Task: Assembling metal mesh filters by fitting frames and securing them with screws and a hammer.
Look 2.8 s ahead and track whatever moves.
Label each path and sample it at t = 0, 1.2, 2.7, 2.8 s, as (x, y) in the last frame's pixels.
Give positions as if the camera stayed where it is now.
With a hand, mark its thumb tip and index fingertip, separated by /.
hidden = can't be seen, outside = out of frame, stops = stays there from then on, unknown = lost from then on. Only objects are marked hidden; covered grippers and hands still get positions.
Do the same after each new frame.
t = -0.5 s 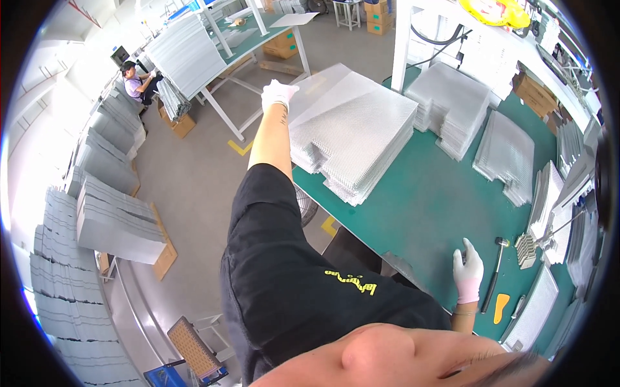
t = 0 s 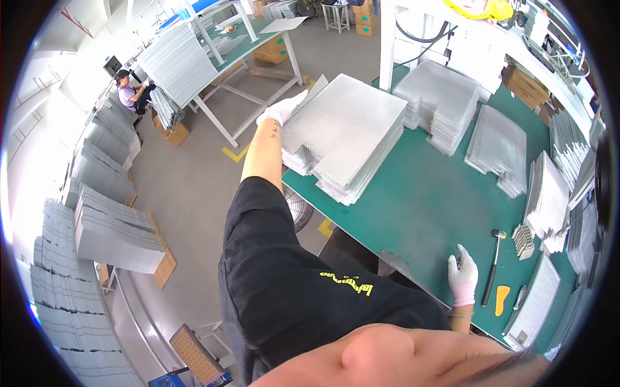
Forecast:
notched silver metal mesh sheet: (345, 126) (432, 179) (438, 210) (438, 210)
left hand: (307, 97)/(300, 100) (462, 256)/(474, 199) (421, 84)/(406, 72) (423, 83)/(407, 69)
right hand: (453, 258)/(460, 246) (427, 264)/(437, 213) (459, 239)/(470, 228) (459, 239)/(470, 228)

